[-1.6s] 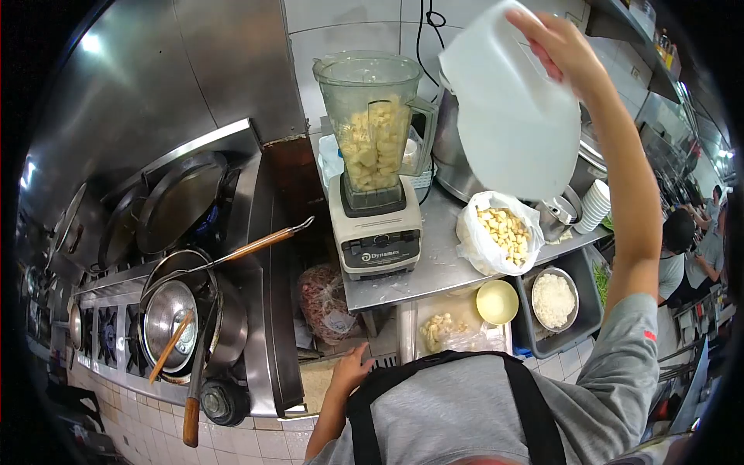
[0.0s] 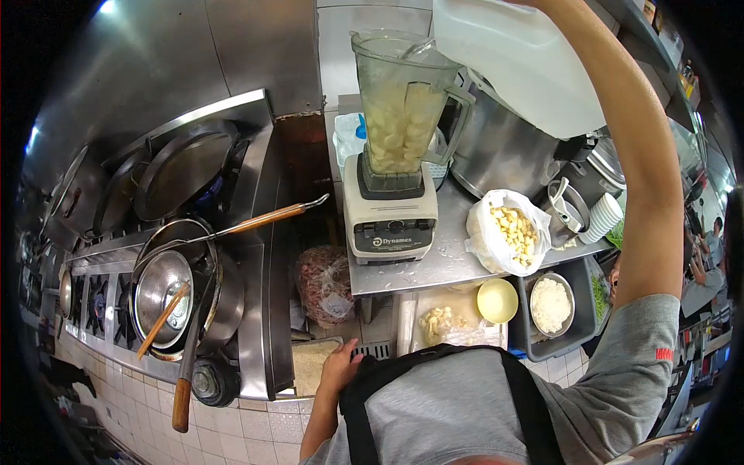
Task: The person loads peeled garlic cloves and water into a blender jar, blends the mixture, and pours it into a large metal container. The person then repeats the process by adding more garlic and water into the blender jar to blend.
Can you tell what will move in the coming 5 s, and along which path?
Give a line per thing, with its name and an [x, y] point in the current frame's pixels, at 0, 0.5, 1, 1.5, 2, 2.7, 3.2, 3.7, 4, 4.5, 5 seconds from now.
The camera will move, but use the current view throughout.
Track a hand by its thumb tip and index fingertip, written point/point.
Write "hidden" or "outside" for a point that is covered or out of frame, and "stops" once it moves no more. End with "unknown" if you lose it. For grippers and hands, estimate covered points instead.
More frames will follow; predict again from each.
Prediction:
translucent white plastic water jug: [525, 60] [516, 69] [527, 149] [505, 239] [484, 220] [482, 217] [475, 218] stops
black round blender lid: [214, 382] [214, 382] [210, 376] [217, 378] [308, 161] [411, 41] [414, 48] [417, 54] [419, 59] [415, 63] [424, 60]
left hand: [361, 356]/[355, 340] [346, 363]/[336, 349] [243, 387]/[218, 388] [239, 379]/[203, 373] [416, 239]/[349, 100] [464, 48]/[438, 10] unknown
right hand: outside outside [536, 38]/[546, 61] [524, 187]/[520, 195] [492, 197]/[490, 201] [489, 200]/[489, 200] unknown

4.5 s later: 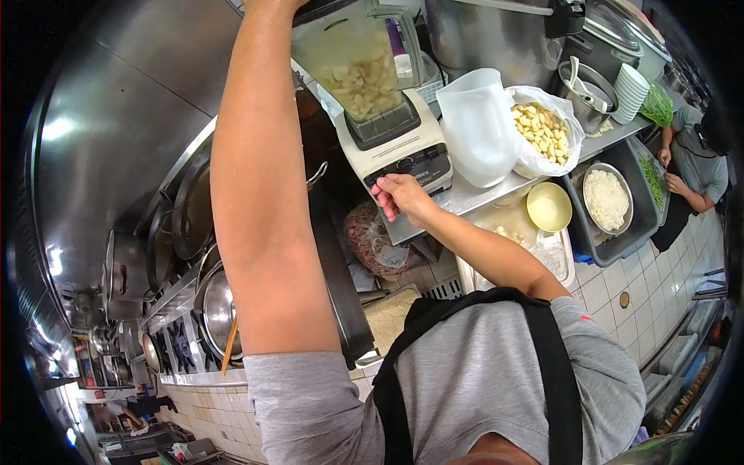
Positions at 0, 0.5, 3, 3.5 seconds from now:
black round blender lid: [325, 8] [331, 1] [310, 15] outside
right hand: [379, 180]/[377, 194] [413, 59]/[423, 41] [380, 180]/[378, 195] [379, 180]/[378, 194]

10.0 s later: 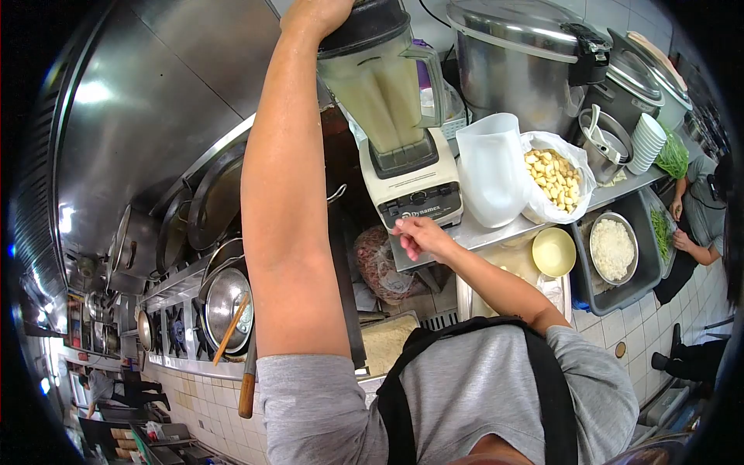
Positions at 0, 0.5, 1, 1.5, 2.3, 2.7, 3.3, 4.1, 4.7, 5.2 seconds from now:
black round blender lid: [365, 23] [365, 24] [365, 25] [365, 25] [365, 24] [365, 24] [364, 24] [334, 26] [353, 33] [275, 177]
left hand: outside outside outside outside outside outside outside outside [384, 5]/outside [277, 215]/[212, 188]
right hand: [398, 223]/[399, 238] [392, 208]/[389, 224] [392, 208]/[389, 223] [393, 210]/[391, 226] [394, 211]/[391, 226] [394, 212]/[391, 226] [393, 209]/[389, 222] [435, 146]/[440, 140] [411, 54]/[414, 73] [413, 45]/[425, 62]

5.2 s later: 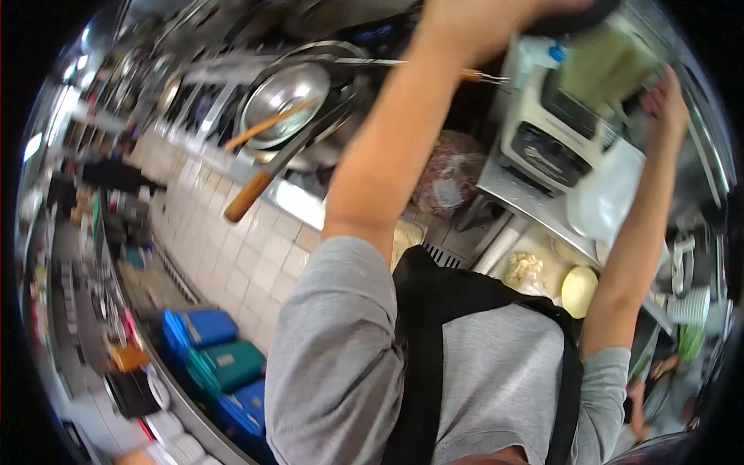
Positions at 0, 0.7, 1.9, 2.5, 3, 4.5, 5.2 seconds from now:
clear blender jar: [604, 64] [608, 66] [381, 293] [372, 257] [375, 247] [400, 264] [398, 296]
black round blender lid: [570, 16] [303, 193] [274, 279] [340, 325] [344, 322] [342, 322] [315, 330]
left hand: [544, 37]/outside [327, 205]/[294, 183] [286, 291]/[263, 274] [334, 321]/[332, 321] [334, 316]/[336, 318] [330, 315]/[336, 316] [301, 330]/[314, 328]

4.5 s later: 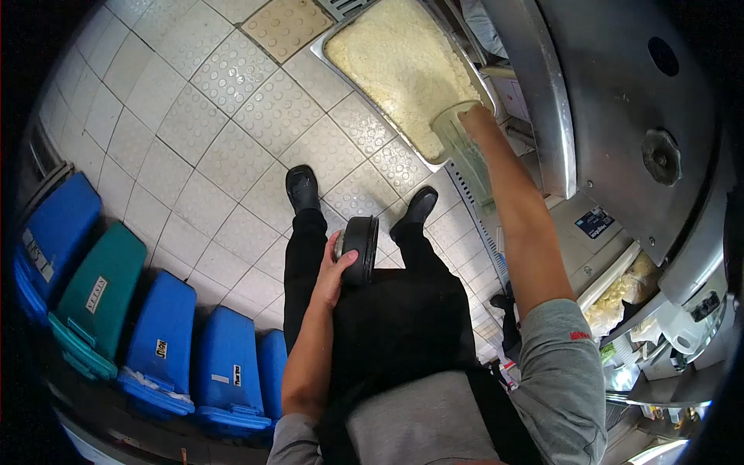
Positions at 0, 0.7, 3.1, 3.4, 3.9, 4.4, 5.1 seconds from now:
clear blender jar: [467, 157] [489, 239] hidden hidden hidden hidden hidden
black round blender lid: [358, 250] [338, 302] hidden hidden hidden hidden hidden
clear plastic bag with garlic cloves: [609, 308] [609, 308] [609, 308] [609, 308] [633, 359] [636, 365] [642, 322]
left hand: [355, 252]/[342, 232] [302, 311]/[330, 296] unknown
right hand: [452, 117]/[466, 118] [504, 268]/[501, 275] unknown

